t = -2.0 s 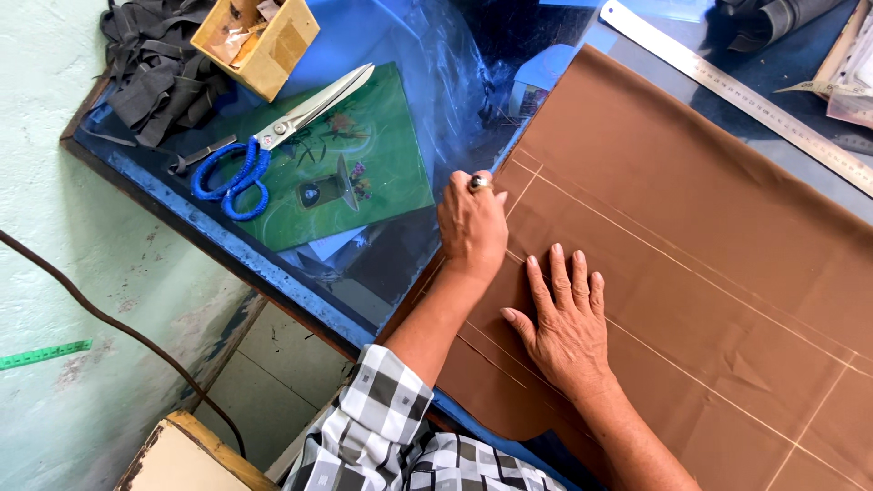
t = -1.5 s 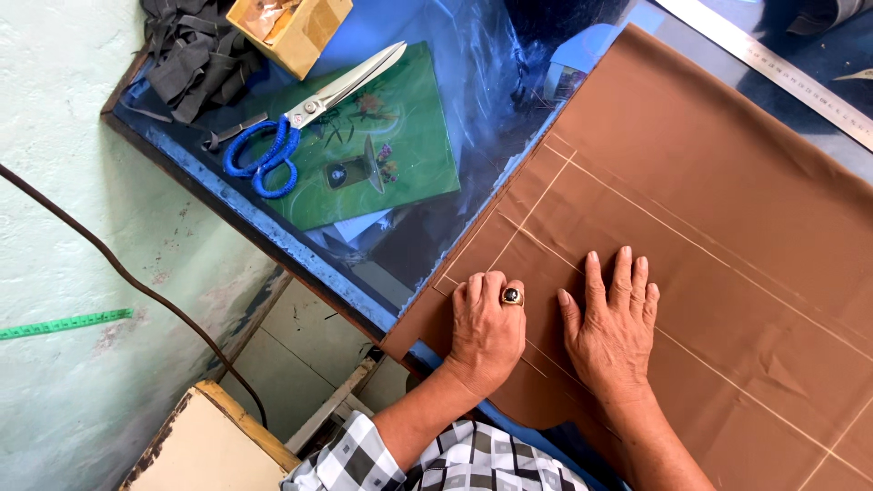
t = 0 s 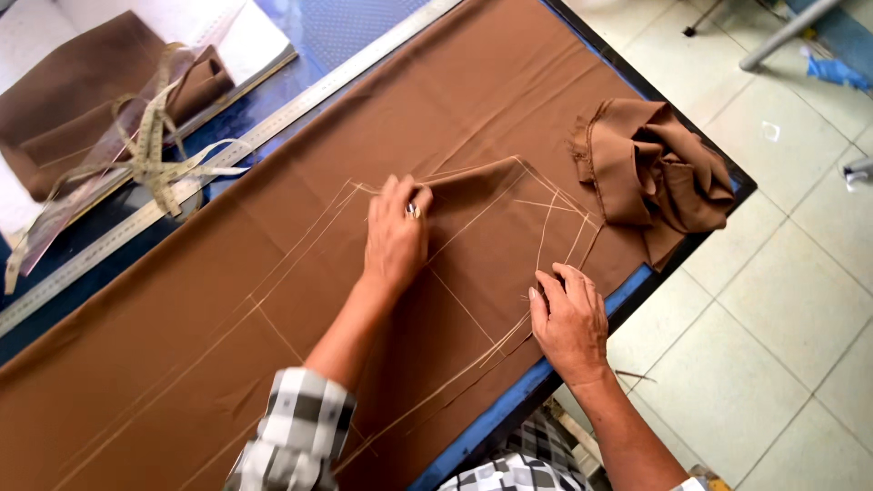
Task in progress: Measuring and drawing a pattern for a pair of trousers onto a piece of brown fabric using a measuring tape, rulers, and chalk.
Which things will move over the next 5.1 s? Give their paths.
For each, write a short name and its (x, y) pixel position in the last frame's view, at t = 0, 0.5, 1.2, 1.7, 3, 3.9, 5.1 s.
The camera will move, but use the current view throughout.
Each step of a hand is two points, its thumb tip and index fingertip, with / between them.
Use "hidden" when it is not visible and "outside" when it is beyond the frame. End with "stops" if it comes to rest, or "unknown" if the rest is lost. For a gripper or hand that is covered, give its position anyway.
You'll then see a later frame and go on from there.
chalk-marked brown trouser panel: (321, 348) (323, 353) (331, 338) (354, 324) (325, 349) (342, 341) (321, 354)
left hand: (435, 222)/(433, 205) (464, 226)/(455, 215) (473, 153)/(471, 146) (511, 250)/(488, 209) (422, 175)/(413, 158) (342, 224)/(329, 220) (507, 331)/(490, 304)
right hand: (532, 289)/(538, 275) (539, 243)/(540, 232) (577, 221)/(583, 218) (577, 227)/(578, 195) (481, 142)/(480, 115) (486, 233)/(482, 210) (559, 268)/(571, 265)

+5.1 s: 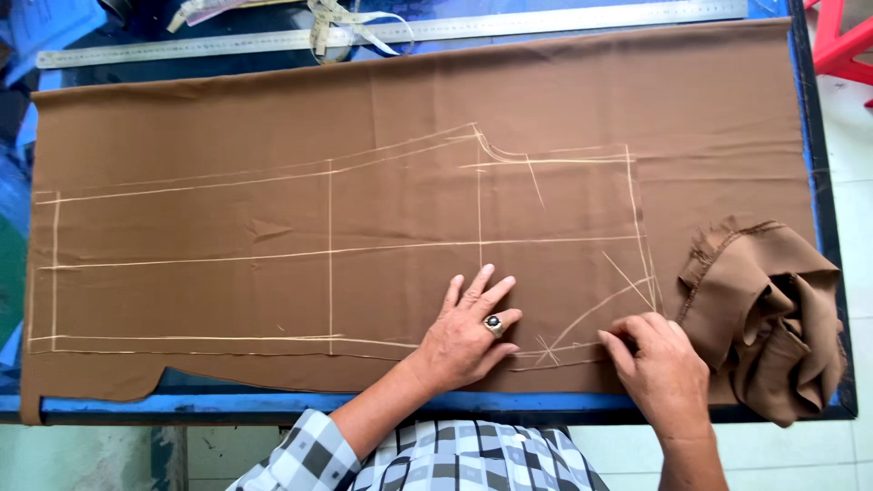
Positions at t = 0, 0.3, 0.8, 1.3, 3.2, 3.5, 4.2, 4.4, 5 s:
clear pink plastic ruler: (211, 8) hidden hidden hidden hidden (56, 290) (650, 123) (683, 139) (776, 197)
crumpled brown fabric bundle: (761, 316) (761, 316) (761, 316) (761, 316) (761, 316) (761, 316) (761, 316) (761, 316) (824, 313)
left hand: (513, 351)/(517, 318) (517, 378)/(517, 359) (516, 368)/(515, 367) (466, 366)/(468, 356) unknown
right hand: (603, 336)/(617, 342) (606, 369)/(593, 358) (611, 360)/(609, 362) (534, 326)/(526, 318) (288, 245)/(284, 226) (270, 329)/(267, 275) (624, 293)/(643, 275) (660, 279)/(671, 262) (751, 301)/(764, 279)

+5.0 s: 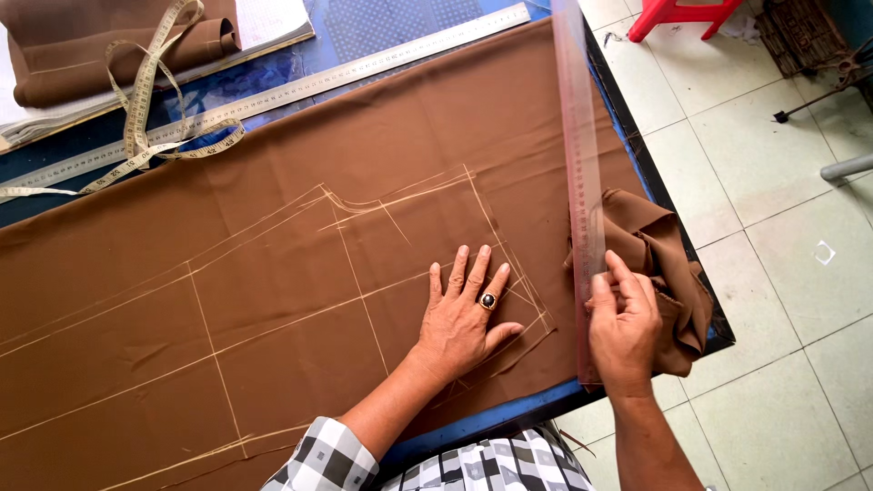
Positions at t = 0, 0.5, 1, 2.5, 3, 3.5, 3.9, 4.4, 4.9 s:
clear pink plastic ruler: (581, 184) (498, 136) (497, 179) (485, 182) (467, 260) (513, 206) (521, 210) (520, 210) (540, 217)
crumpled brown fabric bundle: (655, 273) (648, 275) (638, 281) stops
left hand: (522, 331)/(508, 268) (518, 315)/(497, 251) (516, 314)/(496, 250) (517, 253)/(515, 242) (491, 230)/(439, 244) (484, 239)/(474, 217) (517, 304)/(516, 274) (522, 306)/(519, 274) (543, 311)/(545, 286)
right hand: (600, 278)/(605, 254) (522, 252)/(550, 219) (530, 307)/(556, 277) (527, 338)/(557, 301) (596, 342)/(670, 302) (550, 347)/(574, 314) (545, 336)/(573, 311) (571, 306)/(578, 288) (561, 320)/(583, 299)

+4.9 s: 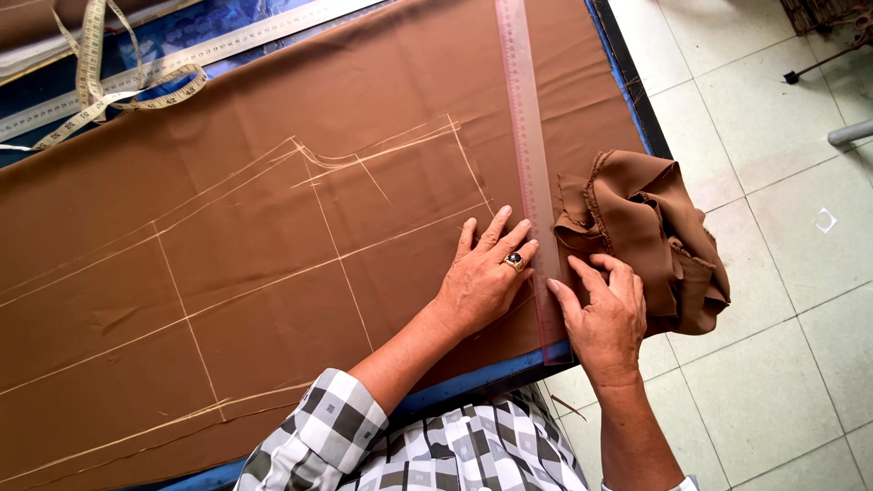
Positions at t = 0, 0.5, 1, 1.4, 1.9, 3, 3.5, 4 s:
clear pink plastic ruler: (531, 170) (533, 164) (526, 159) (498, 131) stops
long steel ruler: (198, 56) (198, 56) (198, 56) (198, 56) (198, 56) (134, 72) (149, 189) (165, 315)
cream measuring tape: (96, 85) (96, 85) (96, 85) (96, 85) (96, 85) (43, 9) (63, 70) (63, 70)
left hand: (532, 272)/(534, 245) (514, 295)/(497, 232) unknown
right hand: (550, 280)/(574, 259) (535, 289)/(561, 259) (541, 295)/(560, 264) (507, 287)/(510, 260) (302, 111)/(289, 101) outside unknown

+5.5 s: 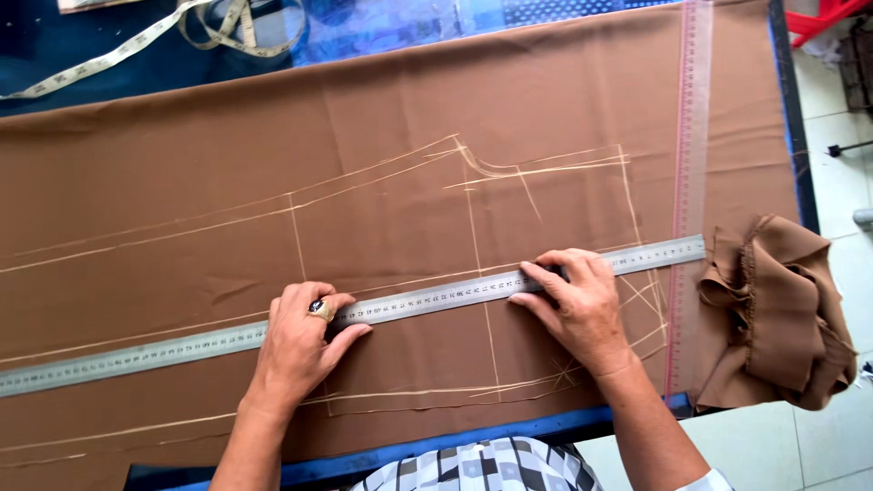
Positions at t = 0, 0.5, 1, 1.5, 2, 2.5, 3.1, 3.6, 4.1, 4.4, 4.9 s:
chalk-marked brown trouser panel: (348, 293) (348, 293) (348, 293) (332, 307) (233, 336) (142, 333) (142, 333) (142, 333) (147, 341) (219, 321) (317, 303)
long steel ruler: (334, 318) (338, 310) (308, 327) (306, 347) (168, 377) (158, 348) (191, 338) (212, 335) (316, 307) stops
left hand: (363, 329)/(348, 302) (352, 329)/(336, 305) (370, 333)/(357, 314) (296, 454)/(293, 456) outside outside outside outside (50, 448)/(22, 452) (111, 442)/(95, 439) (291, 393)/(279, 389)
right hand: (509, 296)/(522, 266) (510, 286)/(524, 265) (499, 298)/(511, 275) (373, 360)/(368, 339) (103, 433)/(95, 416) (12, 390)/outside (7, 386)/outside outside (64, 439)/(53, 438) (181, 416)/(167, 417) (331, 399)/(326, 403)

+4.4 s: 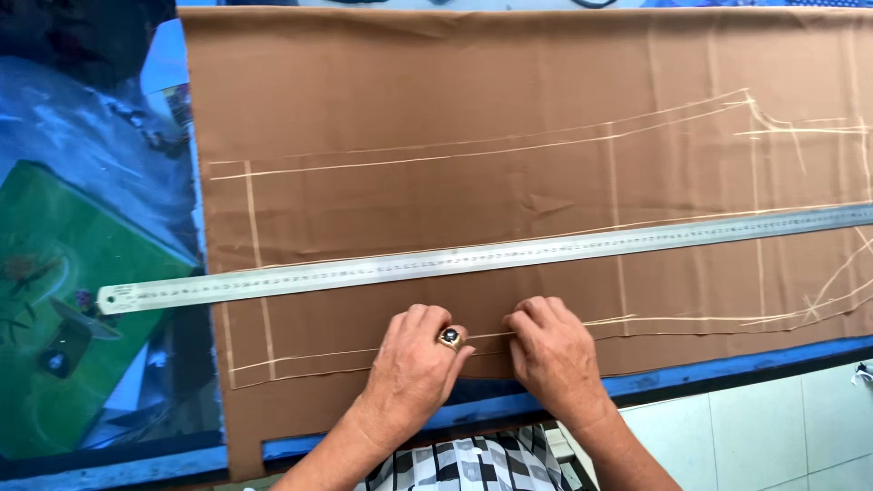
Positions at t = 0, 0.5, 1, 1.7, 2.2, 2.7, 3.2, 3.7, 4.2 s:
chalk-marked brown trouser panel: (621, 225) (640, 228) (643, 228) (652, 226) (645, 231) (646, 231) (644, 225) (624, 230) (611, 226)
left hand: (469, 343)/(455, 339) (609, 313)/(599, 309) (626, 315)/(609, 312) (628, 312)/(608, 308) (727, 306)/(716, 310) (775, 296)/(769, 290) (822, 301)/(824, 288) (827, 317)/(834, 299) (758, 303)/(742, 249)
right hand: (527, 325)/(516, 323) (640, 321)/(639, 324) (652, 320)/(656, 318) (668, 294)/(671, 301) (758, 312)/(763, 322) (804, 310)/(808, 317) (849, 297)/(845, 293) (861, 268)/(856, 259) (811, 207)/(826, 150)

